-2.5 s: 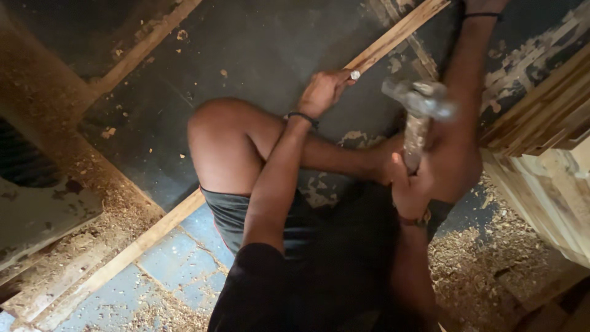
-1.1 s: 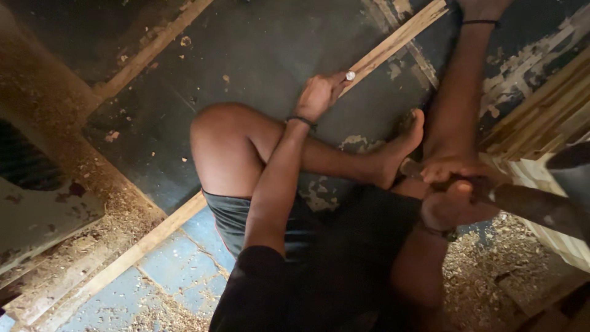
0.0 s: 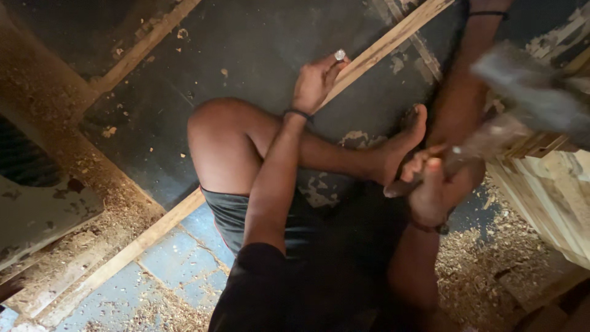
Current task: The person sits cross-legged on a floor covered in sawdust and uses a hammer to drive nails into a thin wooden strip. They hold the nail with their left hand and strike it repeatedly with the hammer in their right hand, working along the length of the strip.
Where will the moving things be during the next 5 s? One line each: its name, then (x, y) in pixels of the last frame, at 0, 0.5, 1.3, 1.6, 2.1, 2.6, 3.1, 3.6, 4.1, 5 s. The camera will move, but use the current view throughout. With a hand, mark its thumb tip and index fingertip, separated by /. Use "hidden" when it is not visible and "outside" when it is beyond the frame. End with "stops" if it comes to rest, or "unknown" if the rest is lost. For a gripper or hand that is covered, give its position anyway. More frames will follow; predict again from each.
hammer with wooden handle: (493, 134) (520, 188) (394, 110) (481, 129) (377, 98) (446, 119) (510, 141) (404, 125) (530, 193) (500, 153)
chisel with round metal top: (339, 57) (350, 66) (348, 65) (348, 67) (347, 67) (346, 68) (349, 71) (346, 69) (348, 71) (352, 73)
left hand: (344, 66)/(345, 59) (347, 72)/(349, 64) (344, 73)/(345, 67) (343, 72)/(343, 69) (346, 71)/(348, 63) (343, 74)/(347, 66) (347, 75)/(349, 67) (344, 71)/(347, 59) (344, 77)/(349, 64) (347, 81)/(352, 71)
right hand: (435, 158)/(435, 152) (529, 191)/(523, 165) (381, 147)/(386, 148) (428, 155)/(426, 150) (383, 127)/(389, 125) (410, 153)/(412, 142) (449, 148)/(449, 139) (387, 153)/(384, 150) (481, 195)/(469, 173) (440, 175)/(438, 163)

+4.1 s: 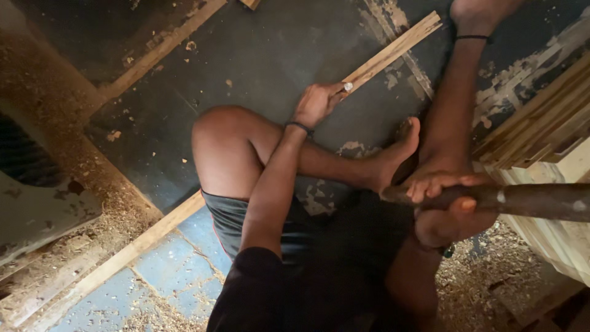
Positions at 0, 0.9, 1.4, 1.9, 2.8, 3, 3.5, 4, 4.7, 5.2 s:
hammer with wooden handle: (516, 199) (488, 164) (478, 145) (401, 138) (372, 133) (402, 138) (502, 184) (383, 132) (502, 175) (374, 128)
right hand: (472, 202)/(460, 181) (434, 184)/(432, 174) (424, 161)/(423, 158) (385, 161)/(385, 162) (369, 158)/(381, 159) (385, 164)/(386, 168) (442, 186)/(438, 178) (368, 154)/(376, 161) (455, 174)/(447, 169) (364, 154)/(370, 157)

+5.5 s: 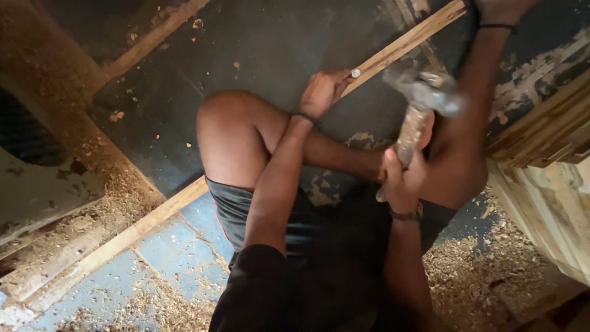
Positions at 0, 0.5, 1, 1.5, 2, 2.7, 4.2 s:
hammer with wooden handle: (412, 129) (460, 118) (399, 141) (377, 153) (376, 157) (383, 150) (389, 175)
chisel with round metal top: (354, 75) (355, 76) (349, 69) (327, 82) (329, 80) (347, 73) (366, 94)
left hand: (350, 79)/(354, 70) (348, 79)/(354, 71) (347, 75)/(350, 65) (328, 90)/(320, 83) (335, 88)/(328, 84) (356, 74)/(355, 66) (366, 98)/(360, 99)
right hand: (391, 150)/(391, 150) (407, 143)/(409, 142) (384, 157)/(383, 164) (376, 150)/(363, 157) (379, 156)/(366, 157) (384, 149)/(371, 150) (382, 183)/(377, 172)

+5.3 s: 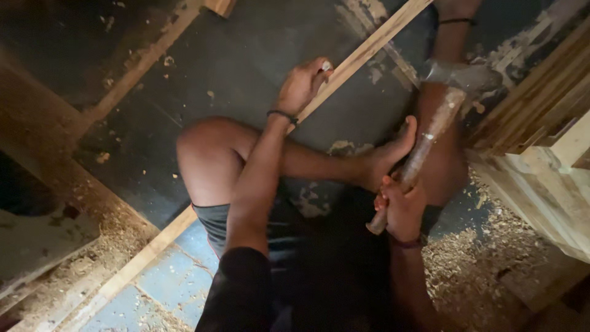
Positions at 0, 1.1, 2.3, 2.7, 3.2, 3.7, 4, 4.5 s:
hammer with wooden handle: (433, 134) (498, 154) (509, 169) (402, 105) (460, 125) (509, 175) (375, 114) (441, 146)
chisel with round metal top: (325, 67) (337, 71) (339, 74) stops
left hand: (326, 74)/(328, 70) (335, 77)/(337, 70) (338, 78)/(339, 74) (338, 80)/(339, 75) (338, 79)/(340, 72) (337, 81)/(342, 75) (340, 83)/(342, 78) (339, 78)/(340, 81)
right hand: (386, 177)/(394, 178) (418, 152)/(450, 147) (429, 161)/(454, 158) (385, 152)/(413, 135) (397, 166)/(423, 153) (444, 156)/(467, 153) (381, 160)/(398, 152) (394, 171)/(414, 162)

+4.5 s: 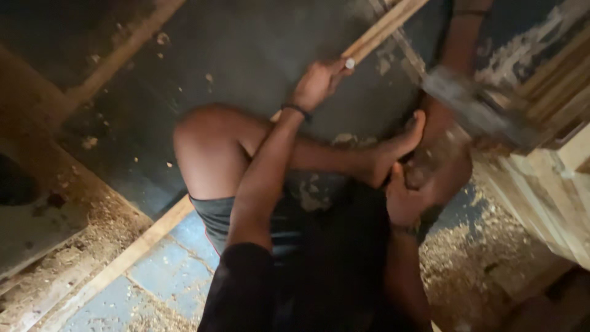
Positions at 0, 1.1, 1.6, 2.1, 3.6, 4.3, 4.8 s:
hammer with wooden handle: (447, 143) (436, 104) (507, 152) (403, 110) (496, 167) (411, 93) (503, 167)
chisel with round metal top: (348, 65) (342, 64) (341, 68) (342, 64) (338, 63) (343, 61) (338, 59)
left hand: (346, 65)/(346, 67) (337, 71)/(342, 62) (334, 74)/(340, 67) (337, 72)/(343, 62) (335, 66)/(338, 61) (333, 70)/(339, 63) (332, 64)/(332, 61)
right hand: (398, 166)/(418, 157) (391, 157)/(401, 153) (431, 157)/(458, 158) (382, 159)/(394, 158) (416, 154)/(421, 161) (379, 145)/(395, 138) (425, 151)/(428, 155)

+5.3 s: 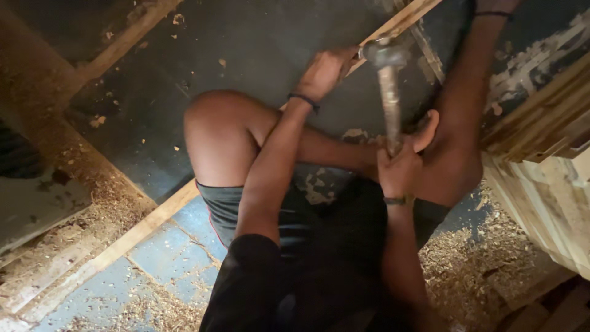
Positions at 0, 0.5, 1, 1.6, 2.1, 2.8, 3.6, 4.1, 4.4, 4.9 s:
hammer with wooden handle: (389, 97) (466, 105) (520, 161) (431, 91) (522, 179) (409, 104) (440, 112) (430, 126) (490, 170) (373, 110)
chisel with round metal top: (358, 53) (352, 53) (351, 56) (351, 58) (352, 59) (357, 60) (354, 63) (355, 60) (353, 66) (348, 67)
left hand: (349, 62)/(359, 51) (346, 61)/(348, 55) (344, 61)/(346, 58) (346, 62)/(351, 54) (347, 64)/(348, 59) (350, 67)/(354, 60) (345, 68)/(354, 60) (344, 71)/(352, 61) stops
right hand: (381, 144)/(397, 138) (405, 147)/(413, 150) (437, 155)/(452, 159) (394, 148)/(401, 145) (442, 164)/(446, 167) (386, 154)/(397, 154) (392, 149)/(403, 148) (389, 164)/(398, 166) (405, 172)/(414, 172) (376, 150)/(394, 147)

